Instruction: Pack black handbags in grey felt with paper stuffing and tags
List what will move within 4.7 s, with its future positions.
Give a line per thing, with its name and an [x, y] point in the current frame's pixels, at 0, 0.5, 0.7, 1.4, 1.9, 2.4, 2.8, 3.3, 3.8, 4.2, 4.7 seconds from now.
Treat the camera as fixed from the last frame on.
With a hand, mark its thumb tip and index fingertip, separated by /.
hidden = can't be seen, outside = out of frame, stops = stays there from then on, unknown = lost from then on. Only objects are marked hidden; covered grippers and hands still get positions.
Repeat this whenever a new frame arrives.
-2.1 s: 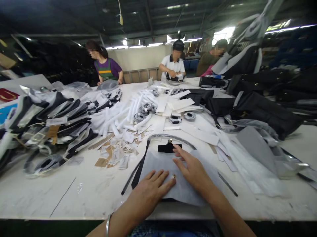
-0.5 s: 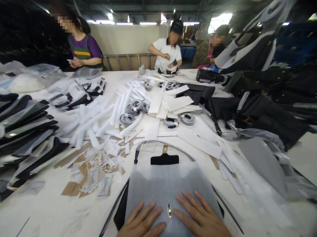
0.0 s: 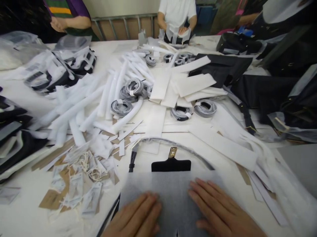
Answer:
black handbag with grey felt cover: [172, 211] [171, 219] [171, 215] outside [178, 232] outside outside outside outside outside outside
right hand: [200, 224]/[189, 200] [202, 209]/[191, 201] [191, 195]/[179, 183] outside/[186, 211] [175, 170]/[171, 150] outside outside outside outside outside/[172, 236] [215, 151]/[215, 142]

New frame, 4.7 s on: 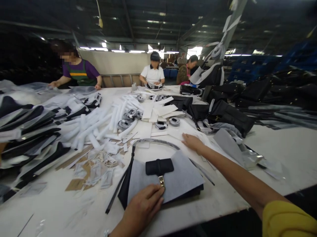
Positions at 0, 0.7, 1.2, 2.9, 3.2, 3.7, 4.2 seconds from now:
flat white foam pad: [184, 137] [162, 182] [159, 182] [170, 180] [166, 179] [171, 180] [166, 181]
white foam tube: hidden hidden hidden [151, 128] [161, 152] [180, 203] hidden
left hand: [160, 198]/[166, 189] [160, 199]/[163, 195] [160, 199]/[164, 193] [167, 189]/[171, 182] [157, 191]/[168, 179] [165, 202]/[170, 178] [160, 193]/[169, 181]
right hand: [182, 142]/[181, 137] [169, 182]/[157, 171] [167, 195]/[157, 175] [153, 128]/[153, 133] [188, 158]/[182, 150] [196, 204]/[182, 198] [191, 199]/[183, 190]

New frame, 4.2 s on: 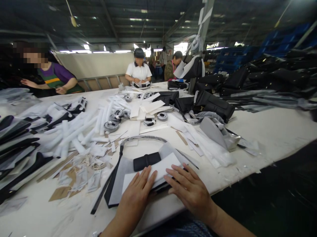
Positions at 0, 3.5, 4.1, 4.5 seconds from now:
black handbag with grey felt cover: [149, 172] [149, 166] [137, 166] [135, 165]
flat white foam pad: [151, 173] hidden [130, 166] [123, 167]
right hand: [174, 186]/[166, 178] [172, 173]/[166, 168] [182, 173]/[185, 155] [161, 175]/[159, 159]

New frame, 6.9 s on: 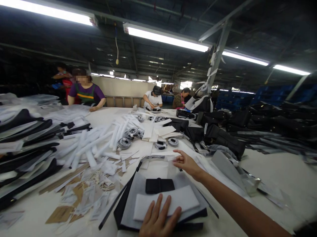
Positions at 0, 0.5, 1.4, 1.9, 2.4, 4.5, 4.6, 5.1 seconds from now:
small clear plastic piece: [169, 161] [177, 182] [173, 176] [166, 162] [172, 174] [169, 162] [169, 164] [184, 204]
right hand: [173, 165]/[173, 153] [182, 187]/[176, 178] [172, 178]/[171, 179] [169, 161]/[168, 162] [175, 169]/[174, 171] [168, 159]/[167, 160] [169, 162]/[167, 161] [188, 204]/[185, 206]

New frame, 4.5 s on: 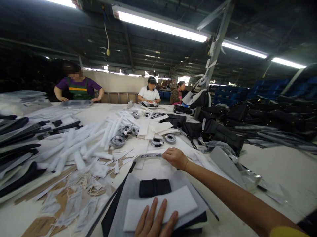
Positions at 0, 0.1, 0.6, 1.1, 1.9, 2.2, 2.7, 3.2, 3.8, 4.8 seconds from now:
flat white foam pad: hidden [160, 210] [158, 210] [160, 209] [160, 215] [159, 216] [162, 210] [161, 210] [160, 203] [163, 207]
small clear plastic piece: [165, 161] [165, 163] [182, 212] [189, 226] [191, 211] [168, 199] [189, 201] outside outside outside
right hand: [164, 158]/[163, 159] [165, 161]/[163, 161] [185, 211]/[182, 213] [196, 233]/[184, 224] [187, 209]/[179, 200] [167, 195]/[165, 185] [193, 200]/[186, 192] outside outside outside

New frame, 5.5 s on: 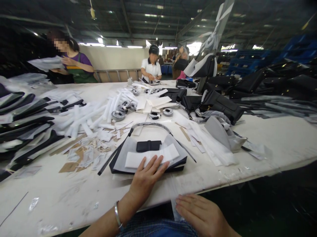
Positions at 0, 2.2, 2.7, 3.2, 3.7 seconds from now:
small clear plastic piece: [177, 207] [236, 127] [260, 145] [264, 145] hidden
right hand: [189, 216]/[178, 209] [243, 124]/[239, 128] [252, 146]/[247, 150] [247, 160]/[242, 158] [171, 158]/[176, 157]

